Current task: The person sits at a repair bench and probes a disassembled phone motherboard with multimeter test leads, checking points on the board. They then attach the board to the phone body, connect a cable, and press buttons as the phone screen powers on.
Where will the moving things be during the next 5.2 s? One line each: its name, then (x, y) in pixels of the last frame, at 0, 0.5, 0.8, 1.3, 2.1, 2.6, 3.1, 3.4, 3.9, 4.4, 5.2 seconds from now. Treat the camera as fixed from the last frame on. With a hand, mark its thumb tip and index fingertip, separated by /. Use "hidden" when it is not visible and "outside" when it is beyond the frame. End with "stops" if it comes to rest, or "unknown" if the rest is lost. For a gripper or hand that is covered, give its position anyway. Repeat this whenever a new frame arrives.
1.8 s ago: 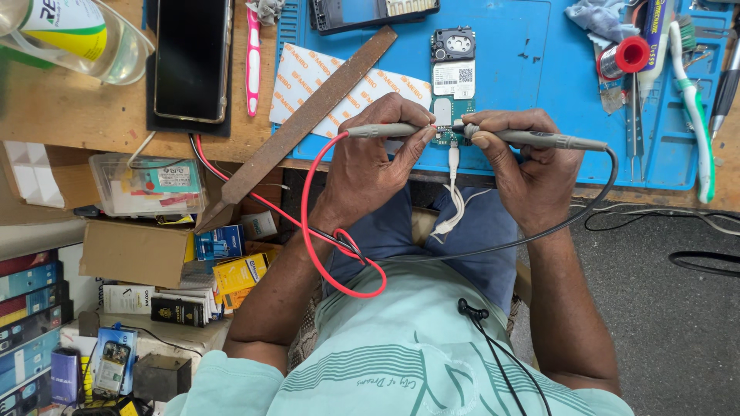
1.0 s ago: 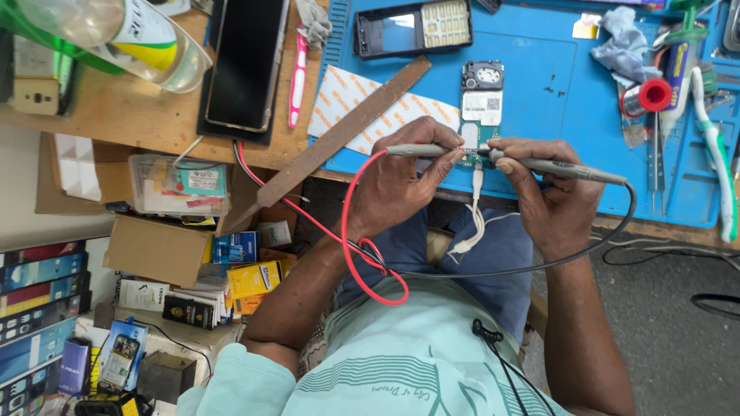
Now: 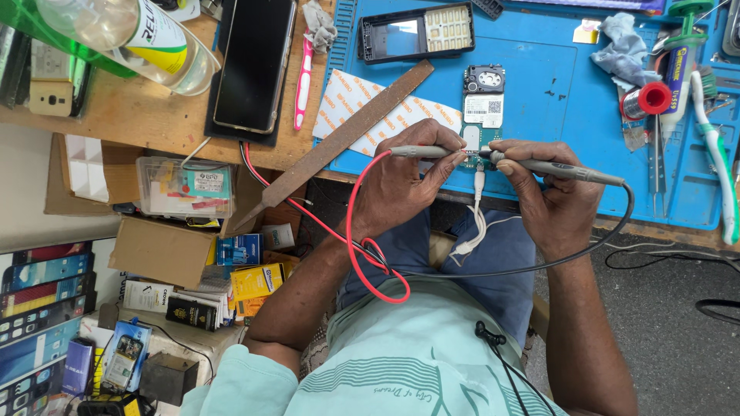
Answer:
red-lead multimeter probe: (422, 151) (352, 218) (346, 248) hidden hidden hidden hidden hidden hidden hidden hidden
black-lead multimeter probe: (561, 170) (526, 268) hidden hidden hidden hidden hidden hidden hidden hidden hidden
phone motherboard with screen: (483, 116) (483, 116) (483, 116) (492, 132) (356, 227) (345, 223) (412, 176) (448, 191) (468, 166) (468, 169) (494, 191)
white multi-head charging cable: (479, 217) (479, 217) (479, 217) (492, 254) (386, 319) (387, 306) (436, 280) (470, 293) (463, 281) (458, 279) (476, 303)
black phone front housing with keypad: (416, 32) (416, 32) (416, 32) (416, 32) (383, 17) (357, 39) stops
black phone battery: hidden outside outside outside outside outside outside outside outside outside (672, 180)
left hand: (465, 155)/(458, 146) (409, 207)/(403, 202) (370, 265)/(373, 256) (376, 292)/(390, 249) (329, 235)/(364, 201) (317, 235)/(352, 199) (391, 196)/(425, 166) (423, 188)/(467, 162) (437, 162)/(484, 145) (440, 160)/(486, 152) (472, 170)/(510, 180)
right hand: (501, 160)/(512, 151) (470, 232)/(477, 221) (456, 217)/(470, 195) (470, 177)/(510, 123) (407, 56)/outside (444, 82)/(440, 47) outside outside outside outside (657, 180)/(695, 158)

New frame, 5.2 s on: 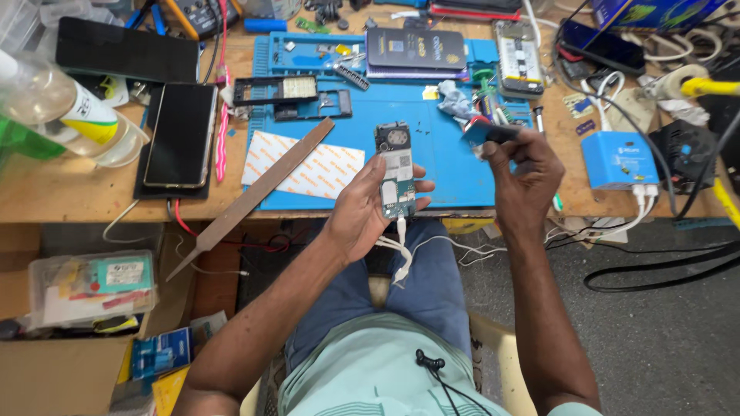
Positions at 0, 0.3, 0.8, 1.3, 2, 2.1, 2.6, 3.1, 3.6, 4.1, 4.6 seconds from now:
phone motherboard with screen: (395, 170) (395, 169) (398, 167) (397, 171) (396, 168) (396, 169) (397, 154) (421, 158) (417, 158) (412, 145) (415, 148)
white multi-head charging cable: (404, 251) (406, 251) (404, 249) (406, 254) (406, 252) (405, 252) (404, 238) (413, 247) (403, 243) (401, 233) (403, 236)
black phone battery: (490, 132) (470, 131) (415, 165) (397, 175) (397, 175) (397, 176) (403, 165) hidden hidden hidden hidden
left hand: (377, 158)/(404, 162) (377, 158)/(405, 158) (366, 150)/(412, 149) (376, 156)/(408, 152) (375, 157)/(405, 157) (374, 157)/(404, 157) (389, 159)/(398, 143) (420, 182)/(404, 125) (414, 174)/(409, 135) (410, 161)/(402, 121) (410, 163)/(406, 122)
right hand: (488, 140)/(499, 121) (482, 145)/(484, 115) (426, 168)/(432, 135) (403, 182)/(401, 145) (408, 191)/(400, 149) (407, 191)/(399, 149) (398, 200)/(402, 164) (430, 181)/(432, 160) (422, 181)/(429, 147) (415, 177)/(428, 133) (418, 175)/(430, 129)

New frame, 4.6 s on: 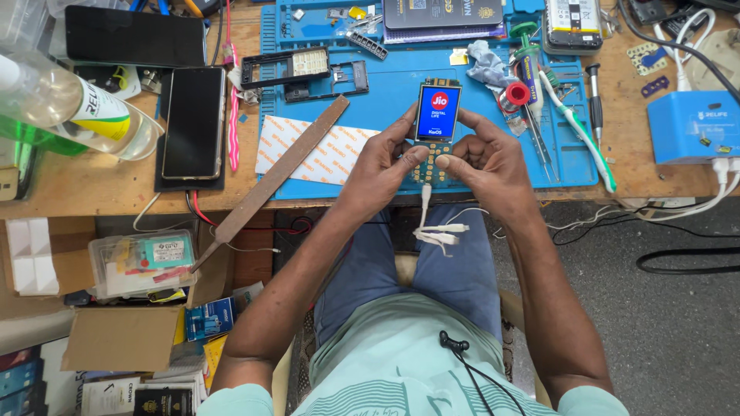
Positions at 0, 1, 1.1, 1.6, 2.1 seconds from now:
phone motherboard with screen: (435, 131) (433, 146) (433, 142) (428, 132) (437, 123)
white multi-head charging cable: (422, 229) (438, 249) (436, 245) (422, 225) (426, 220)
left hand: (428, 149)/(425, 100) (419, 177)/(418, 121) (428, 176)/(416, 122) (429, 155)/(415, 103) (432, 145)/(423, 102)
right hand: (438, 162)/(453, 107) (443, 175)/(474, 115) (442, 174)/(476, 114) (433, 166)/(449, 108) (441, 151)/(451, 104)

